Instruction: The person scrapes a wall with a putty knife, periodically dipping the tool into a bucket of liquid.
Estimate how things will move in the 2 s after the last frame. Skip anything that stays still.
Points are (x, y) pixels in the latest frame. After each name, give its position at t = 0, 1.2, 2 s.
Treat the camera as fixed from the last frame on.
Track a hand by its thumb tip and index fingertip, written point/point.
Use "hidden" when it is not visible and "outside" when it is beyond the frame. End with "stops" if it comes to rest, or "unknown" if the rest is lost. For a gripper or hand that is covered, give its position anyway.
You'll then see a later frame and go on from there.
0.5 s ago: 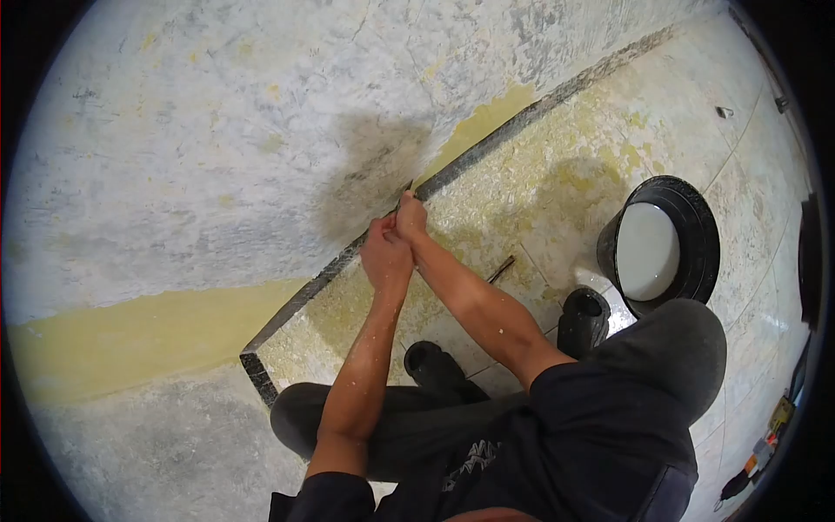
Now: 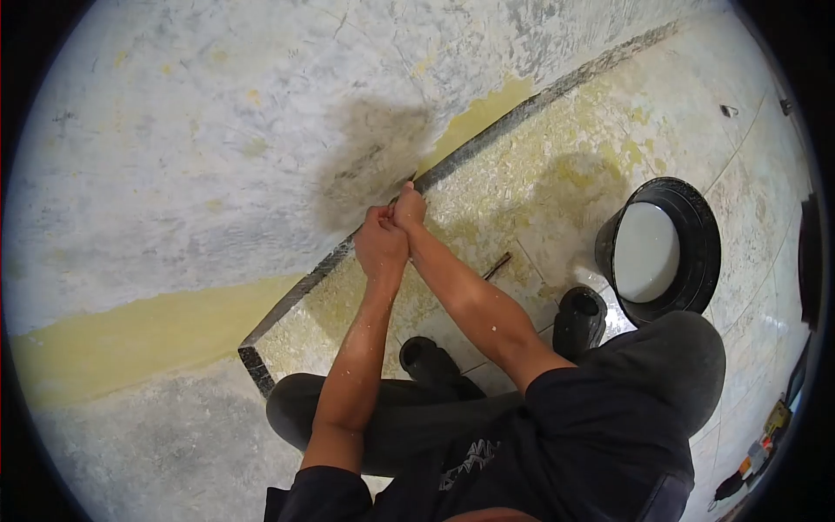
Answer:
left hand: (388, 219)/(391, 213) (391, 211)/(394, 208) (417, 212)/(407, 211)
right hand: (408, 182)/(390, 203) (410, 178)/(392, 197) (419, 179)/(406, 190)

